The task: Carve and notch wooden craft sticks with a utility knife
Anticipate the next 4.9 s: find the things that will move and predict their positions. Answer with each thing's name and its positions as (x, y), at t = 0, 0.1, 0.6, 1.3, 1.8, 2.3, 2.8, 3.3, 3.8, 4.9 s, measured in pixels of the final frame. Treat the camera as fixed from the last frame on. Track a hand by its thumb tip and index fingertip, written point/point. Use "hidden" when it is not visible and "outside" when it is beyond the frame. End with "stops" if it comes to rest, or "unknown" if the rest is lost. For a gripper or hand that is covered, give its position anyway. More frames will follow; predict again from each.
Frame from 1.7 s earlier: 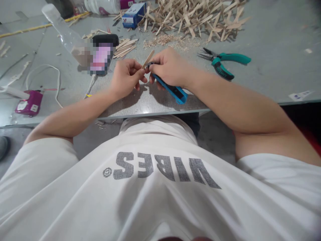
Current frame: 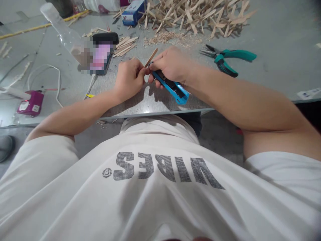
blue utility knife: (170, 86) (171, 86) (174, 79) (175, 81) (150, 78) (146, 85) (143, 87) (143, 87) (143, 88) (184, 74)
wooden craft stick: (150, 59) (150, 60) (152, 54) (143, 65) (135, 75) (136, 78) (139, 80) (139, 81) (139, 81) (140, 90)
left hand: (146, 71)/(143, 77) (147, 71)/(143, 77) (146, 67)/(140, 72) (127, 64)/(123, 63) (138, 83)/(136, 96) (139, 84)/(138, 95) (141, 88)/(139, 96) (142, 88)/(140, 96) (141, 89)/(139, 97) (144, 95)/(135, 106)
right hand: (147, 71)/(149, 75) (147, 72)/(149, 75) (147, 65)/(150, 68) (150, 63)/(151, 69) (142, 80)/(144, 80) (143, 91)/(143, 84) (140, 89)/(144, 88) (140, 90)/(146, 88) (142, 90)/(146, 89) (143, 95)/(142, 85)

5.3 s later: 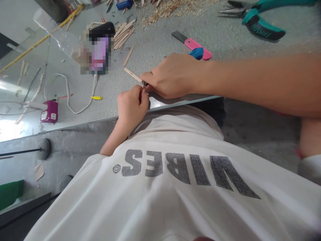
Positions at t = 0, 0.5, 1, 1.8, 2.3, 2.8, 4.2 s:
blue utility knife: (196, 54) (198, 56) (203, 51) (152, 82) (154, 79) (149, 73) (178, 88)
wooden craft stick: (144, 86) (144, 87) (145, 82) (148, 76) (147, 76) hidden (144, 71)
left hand: (147, 89)/(139, 102) (145, 89)/(139, 102) (145, 86)/(144, 96) (145, 85)/(147, 94) (144, 84)/(147, 93) unknown
right hand: (146, 89)/(148, 81) (149, 88)/(150, 82) (150, 88)/(154, 76) (155, 87)/(159, 82) (155, 83)/(163, 75) (147, 77)/(153, 76) (149, 83)/(153, 92)

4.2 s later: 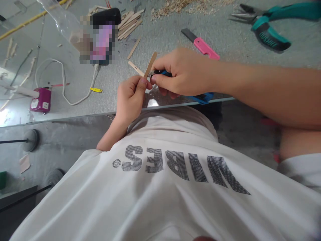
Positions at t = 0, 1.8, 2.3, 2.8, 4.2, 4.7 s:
blue utility knife: hidden hidden (159, 102) (160, 103) (161, 95) (160, 100)
wooden craft stick: (150, 66) (160, 97) (159, 99) (159, 99) (162, 95) (157, 98)
left hand: (149, 71)/(149, 90) (154, 112)/(145, 106) (154, 107)/(148, 103) (155, 108)/(149, 103) (148, 108)/(148, 106) (149, 107)/(146, 105)

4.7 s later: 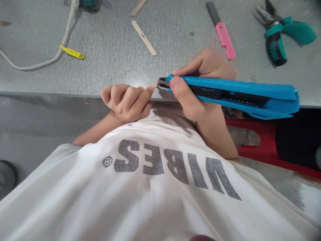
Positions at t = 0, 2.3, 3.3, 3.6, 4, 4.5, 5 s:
wooden craft stick: (153, 86) (161, 65) (172, 21) hidden outside outside outside
pink folding knife: (222, 31) (222, 31) (222, 31) (222, 31) (217, 36) (216, 32) (217, 45)
left hand: (143, 95)/(139, 92) (153, 64)/(145, 77) (180, 21)/(141, 65) unknown
right hand: (171, 80)/(171, 82) (211, 61)/(194, 61) (180, 22)/(176, 28) unknown

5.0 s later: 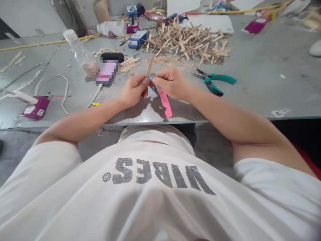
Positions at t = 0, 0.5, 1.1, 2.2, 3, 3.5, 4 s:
pink folding knife: (162, 96) (162, 97) (163, 99) (164, 102) (161, 103) (164, 103) (162, 105)
right hand: (144, 78)/(164, 85) (149, 80)/(162, 87) (147, 83)/(156, 92) (150, 83)/(157, 87) (146, 79)/(156, 85) (145, 80)/(155, 86) (145, 76)/(155, 87)

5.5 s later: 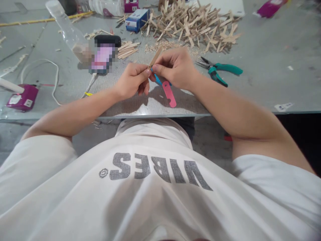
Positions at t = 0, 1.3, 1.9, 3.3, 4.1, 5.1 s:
wooden craft stick: (154, 58) (154, 60) (159, 68) (150, 59) hidden (154, 61)
pink folding knife: (167, 89) (168, 90) (175, 73) (169, 90) stops
left hand: (157, 67)/(152, 83) (154, 73)/(147, 84) (157, 69)/(151, 81) (157, 76)/(151, 81) unknown
right hand: (142, 65)/(154, 76) (144, 70)/(158, 75) (159, 48)/(169, 55) (141, 76)/(158, 77) (140, 76)/(157, 78) (141, 71)/(156, 76)

